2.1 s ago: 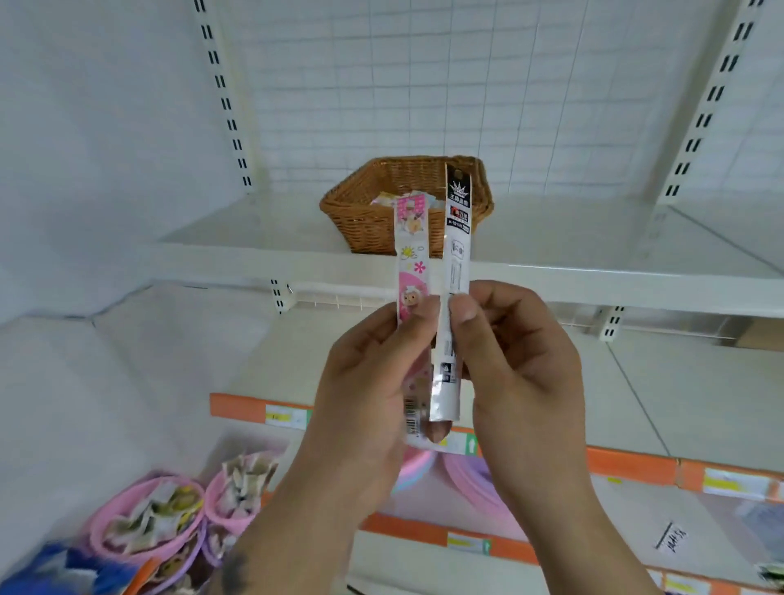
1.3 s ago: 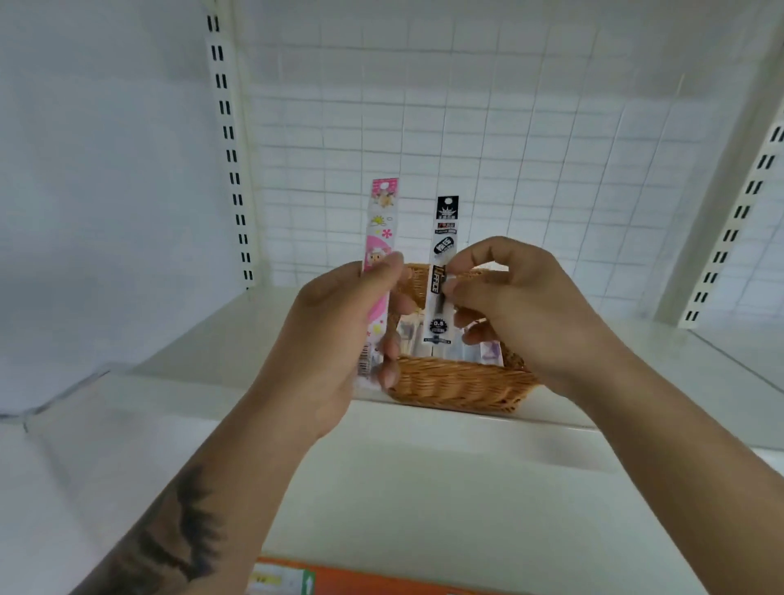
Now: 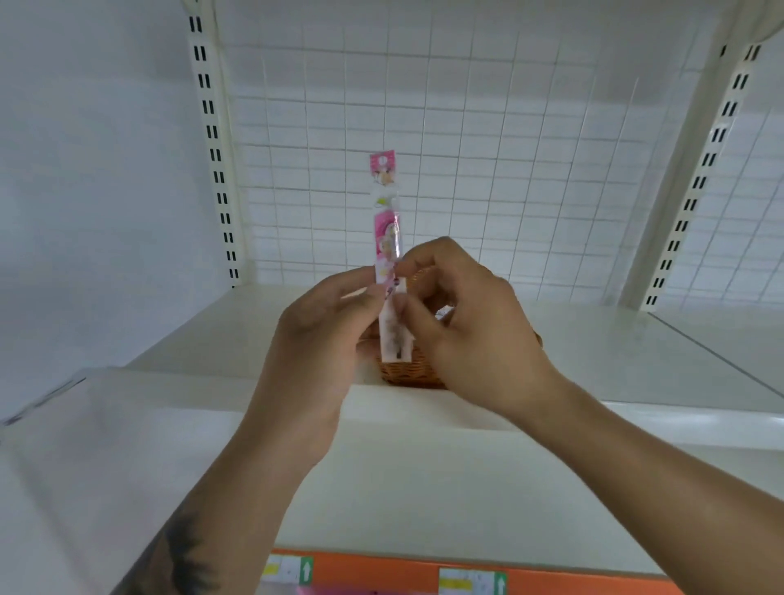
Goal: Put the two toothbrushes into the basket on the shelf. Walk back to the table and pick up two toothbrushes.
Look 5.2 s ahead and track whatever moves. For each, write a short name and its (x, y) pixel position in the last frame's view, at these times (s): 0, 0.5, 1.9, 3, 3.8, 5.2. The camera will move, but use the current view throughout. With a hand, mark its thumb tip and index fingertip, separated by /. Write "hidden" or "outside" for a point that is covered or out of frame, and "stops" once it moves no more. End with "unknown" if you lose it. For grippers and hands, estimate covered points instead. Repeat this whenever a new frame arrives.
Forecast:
pink cartoon toothbrush pack: (390, 258) (405, 314) hidden hidden hidden hidden
left hand: (381, 286)/(392, 271) (347, 421)/(326, 381) unknown
right hand: (405, 295)/(402, 280) (415, 323)/(415, 322) unknown

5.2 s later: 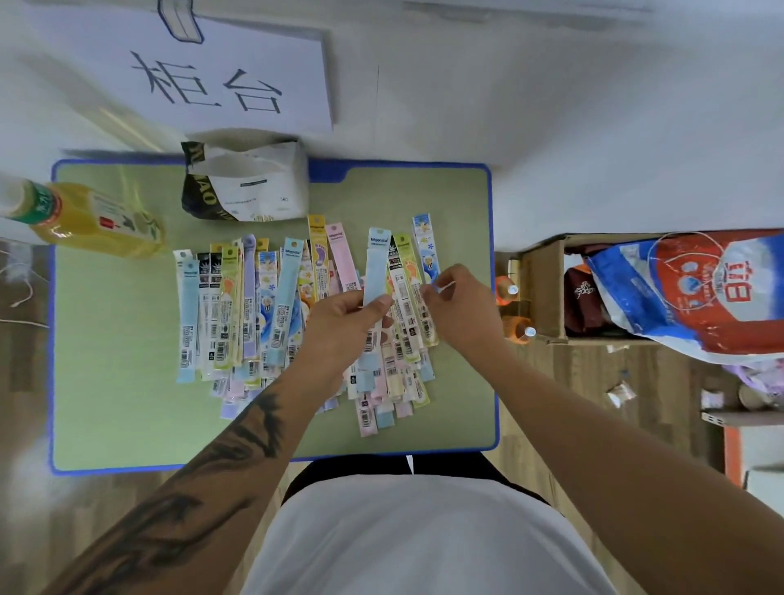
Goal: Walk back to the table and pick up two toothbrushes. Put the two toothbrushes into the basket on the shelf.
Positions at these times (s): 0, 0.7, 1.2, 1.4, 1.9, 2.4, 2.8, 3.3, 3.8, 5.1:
plain light blue toothbrush pack: (374, 304) (394, 301) (588, 485) outside outside outside outside outside hidden hidden
blue cartoon toothbrush pack: (428, 255) (460, 287) (673, 536) outside outside outside outside outside hidden hidden
left hand: (386, 294)/(389, 299) (400, 308)/(411, 310) (620, 528)/(629, 539) outside outside outside outside outside unknown
right hand: (424, 283)/(436, 286) (449, 303)/(463, 320) (665, 562)/(654, 573) outside outside outside outside outside unknown

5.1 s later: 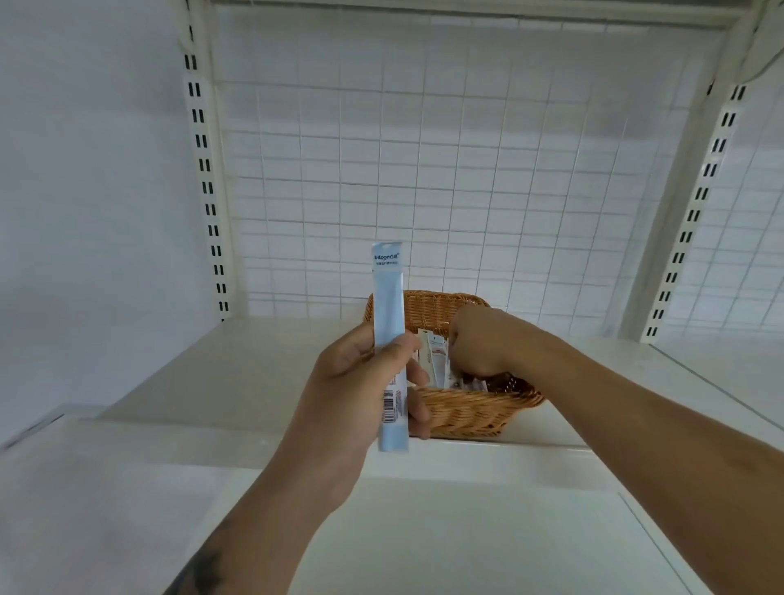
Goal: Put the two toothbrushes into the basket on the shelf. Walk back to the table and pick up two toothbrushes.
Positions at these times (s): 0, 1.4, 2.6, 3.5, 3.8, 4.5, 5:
plain light blue toothbrush pack: (391, 346) (440, 356) (507, 416) hidden hidden hidden hidden
blue cartoon toothbrush pack: (441, 361) (423, 357) hidden hidden hidden hidden hidden
left hand: (408, 336)/(418, 340) (342, 429)/(329, 410) outside unknown
right hand: (459, 355)/(455, 360) (446, 363)/(445, 365) outside/(244, 589) unknown

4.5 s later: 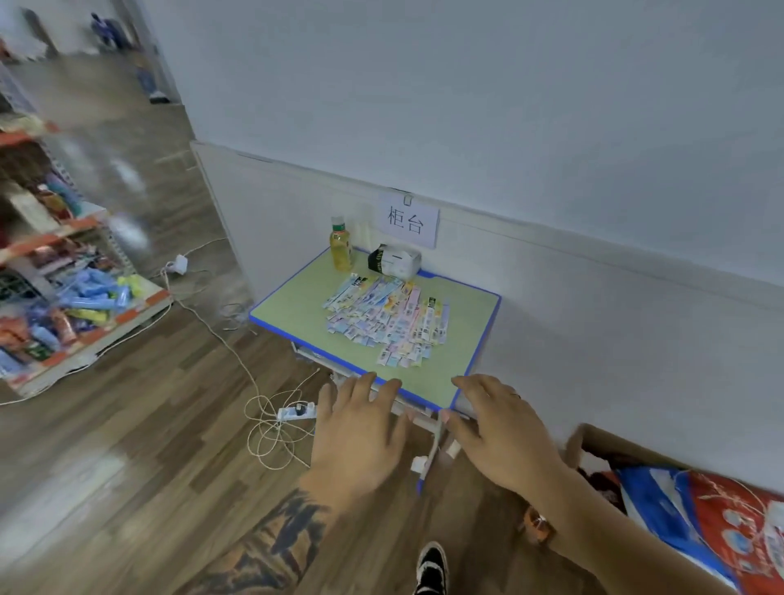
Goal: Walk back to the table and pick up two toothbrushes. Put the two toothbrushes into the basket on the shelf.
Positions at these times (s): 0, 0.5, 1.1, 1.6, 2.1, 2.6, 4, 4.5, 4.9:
green footprint toothbrush pack: hidden (436, 319) (436, 319) (440, 319) (434, 299) (413, 294) (520, 360) outside outside
lavender toothbrush pack: (443, 323) (443, 323) (443, 323) (443, 323) (442, 313) (441, 302) (544, 390) outside outside
left hand: (409, 410)/(398, 377) (414, 347)/(403, 335) (414, 321)/(410, 313) (409, 321)/(411, 319) (425, 300)/(423, 308) (410, 298)/(412, 300) (509, 368)/(521, 369) outside outside
right hand: (444, 407)/(453, 373) (444, 358)/(449, 347) (437, 342)/(445, 349) (441, 331)/(444, 337) (432, 308)/(435, 312) (431, 305)/(430, 308) (522, 388)/(520, 401) outside outside

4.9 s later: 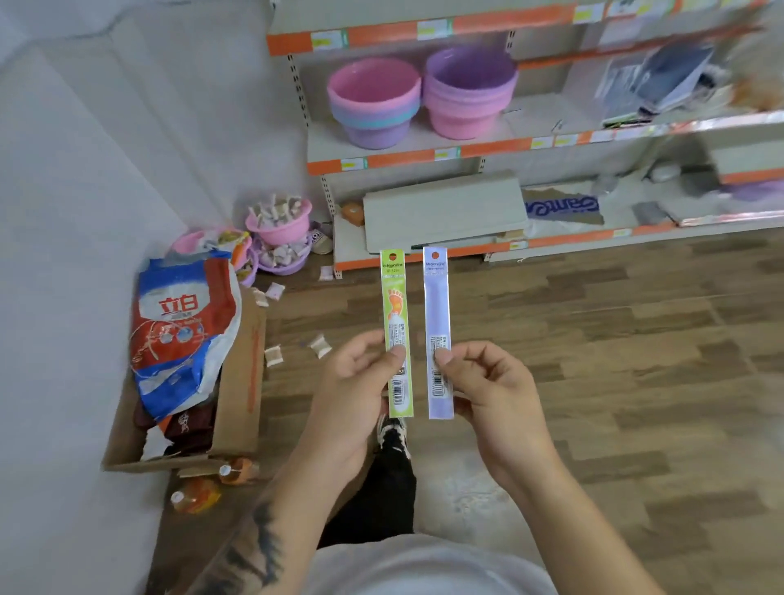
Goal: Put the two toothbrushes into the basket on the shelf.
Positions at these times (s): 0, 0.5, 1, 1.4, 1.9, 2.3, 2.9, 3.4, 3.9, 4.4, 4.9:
green footprint toothbrush pack: (397, 334) (400, 140) (456, 49) outside outside outside outside outside outside outside outside
lavender toothbrush pack: (439, 332) (428, 162) (494, 71) outside outside outside outside outside outside stops
left hand: (401, 352)/(404, 337) (404, 167)/(410, 160) (453, 73)/(456, 69) outside outside outside outside outside outside outside outside
right hand: (440, 355)/(443, 362) (427, 163)/(429, 171) (497, 68)/(497, 78) outside outside outside outside outside outside outside outside

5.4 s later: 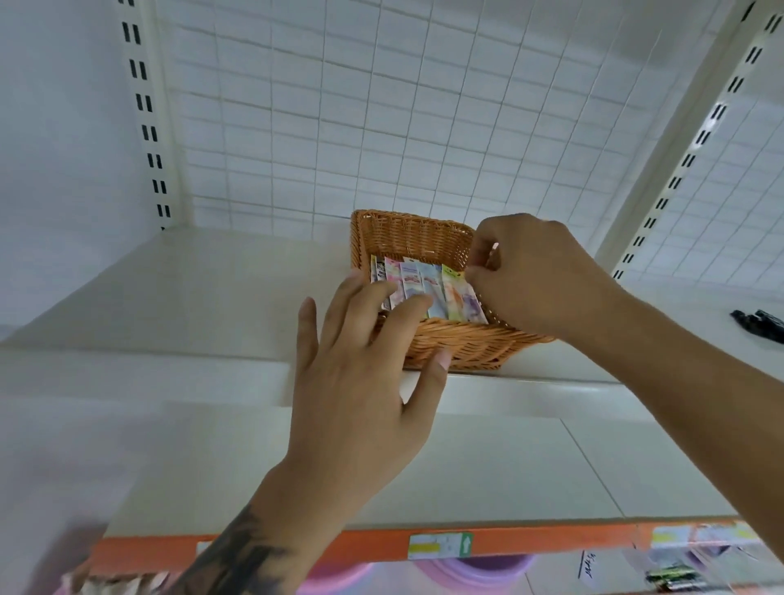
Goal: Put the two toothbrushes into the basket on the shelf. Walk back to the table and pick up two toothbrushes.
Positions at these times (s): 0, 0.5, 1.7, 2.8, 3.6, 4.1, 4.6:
left hand: (435, 354)/(417, 308) (407, 569)/(373, 474) unknown
right hand: (477, 264)/(473, 269) (456, 552)/(442, 483) unknown

